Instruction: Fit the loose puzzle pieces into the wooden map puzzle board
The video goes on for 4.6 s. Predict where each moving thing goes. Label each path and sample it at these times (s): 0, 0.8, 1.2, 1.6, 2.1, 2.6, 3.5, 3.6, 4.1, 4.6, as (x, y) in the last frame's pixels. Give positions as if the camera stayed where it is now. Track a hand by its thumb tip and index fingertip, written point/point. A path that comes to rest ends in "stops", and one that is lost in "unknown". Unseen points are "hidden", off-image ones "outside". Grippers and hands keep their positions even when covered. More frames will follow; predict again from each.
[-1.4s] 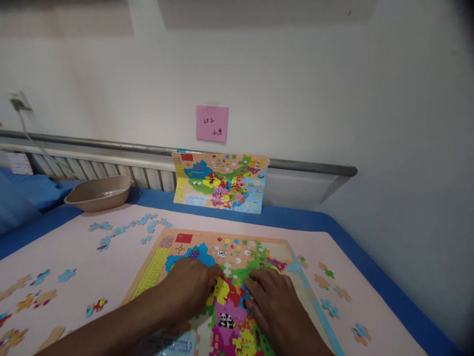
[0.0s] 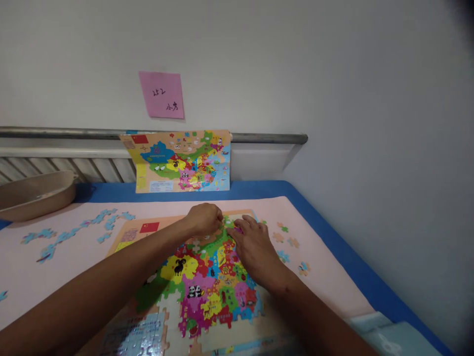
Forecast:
tan and green puzzle piece: (224, 222) (224, 219) (224, 218) (213, 218) (195, 233) (197, 233) (197, 237) (196, 239) (196, 244) hidden
left hand: (217, 223)/(222, 223) (218, 222)/(221, 221) (220, 220)/(221, 221) (208, 217)/(209, 219) (188, 238)/(191, 238) (191, 237)/(193, 240) (193, 240)/(194, 242) stops

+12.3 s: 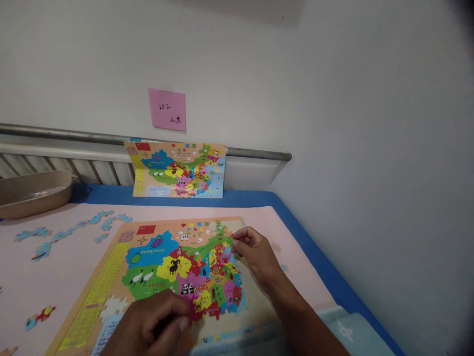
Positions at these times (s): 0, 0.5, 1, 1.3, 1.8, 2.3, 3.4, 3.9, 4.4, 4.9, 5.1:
green multicolored puzzle piece: (230, 239) (235, 238) (233, 239) (233, 238) (233, 237) (238, 236) (236, 230) (231, 235) (231, 236) (284, 222) (281, 223)
left hand: (183, 308)/(187, 321) (211, 216)/(212, 221) (224, 223)/(225, 226) (228, 225)/(227, 228) (228, 225)/(229, 228) (228, 234)/(226, 236) (228, 225)/(227, 227) (227, 232)/(227, 233) (224, 229)/(226, 231) (230, 221)/(230, 224) (243, 223)/(245, 225)
right hand: (233, 242)/(234, 239) (237, 237)/(239, 235) (234, 238)/(236, 236) (235, 238)/(236, 235) (234, 238)/(236, 234) (239, 230)/(243, 228) (238, 229)/(239, 228) (233, 235)/(230, 235) (232, 234)/(232, 235) (286, 213)/(290, 216) (282, 214)/(286, 218)

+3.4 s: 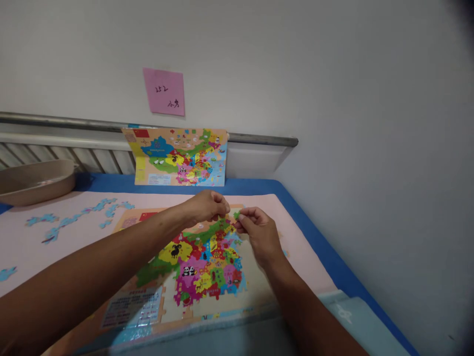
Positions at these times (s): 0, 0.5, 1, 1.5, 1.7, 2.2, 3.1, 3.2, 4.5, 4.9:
green-tipped peach puzzle piece: hidden hidden hidden (254, 217) (254, 217) (251, 215) (245, 210) (242, 211) (226, 215) (217, 209)
green multicolored puzzle piece: (236, 217) (232, 221) (231, 222) (287, 208) (285, 210) (283, 212) (250, 224) (249, 225) (235, 227) (234, 225)
left hand: (228, 211)/(227, 213) (228, 218)/(228, 219) (225, 216)/(226, 217) (231, 208)/(231, 211) (245, 210)/(247, 212) (255, 219)/(256, 214) (247, 205)/(248, 203) (243, 204)/(242, 203) (224, 208)/(226, 212) (213, 208)/(213, 211)
right hand: (238, 215)/(240, 214) (233, 220)/(231, 221) (232, 220)/(232, 221) (290, 200)/(294, 202) (285, 200)/(290, 205) (284, 203)/(289, 205) (247, 214)/(250, 217) (246, 215)/(249, 217) (235, 221)/(237, 223) (235, 221)/(234, 223)

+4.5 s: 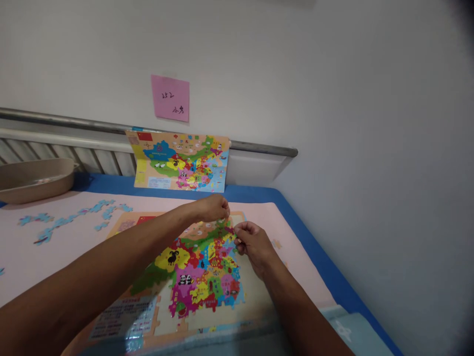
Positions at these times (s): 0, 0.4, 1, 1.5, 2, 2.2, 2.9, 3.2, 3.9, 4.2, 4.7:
green-tipped peach puzzle piece: (225, 222) (217, 216) stops
left hand: (224, 215)/(226, 219) (212, 214)/(212, 218) (211, 217)/(212, 219) (212, 218)/(212, 220) (212, 219)/(214, 220) (211, 220)/(213, 221) (212, 220)/(210, 220) (212, 218)/(212, 221) (212, 221)/(212, 221) stops
right hand: (234, 229)/(237, 230) (235, 229)/(234, 230) (232, 232)/(228, 234) (231, 232)/(227, 235) (231, 233)/(227, 235) (233, 233)/(227, 236) (229, 237)/(223, 243) stops

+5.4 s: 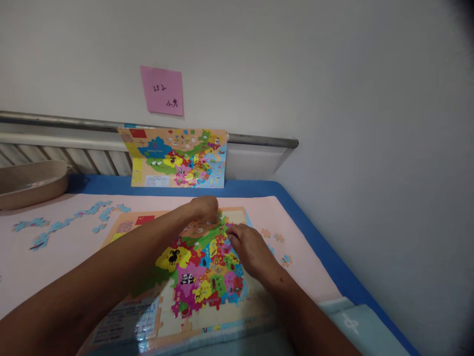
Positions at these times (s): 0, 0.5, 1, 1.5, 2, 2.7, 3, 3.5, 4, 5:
green multicolored puzzle piece: (229, 228) (230, 228) (235, 225) (237, 227) (235, 226) (237, 225) (233, 217) (231, 218) (230, 220) (224, 222)
left hand: (213, 223)/(211, 221) (212, 217)/(210, 219) (213, 209)/(214, 212) (198, 231)/(197, 239) (188, 226)/(191, 233) (208, 213)/(213, 215) (203, 213)/(207, 215) (202, 213)/(205, 215) stops
right hand: (231, 234)/(226, 241) (232, 231)/(227, 236) (237, 224)/(232, 223) (237, 226)/(237, 217) (236, 228)/(233, 221) (238, 222)/(236, 224) (232, 213)/(232, 215) (231, 212)/(235, 222) (233, 216)/(232, 225) (228, 224)/(225, 230)

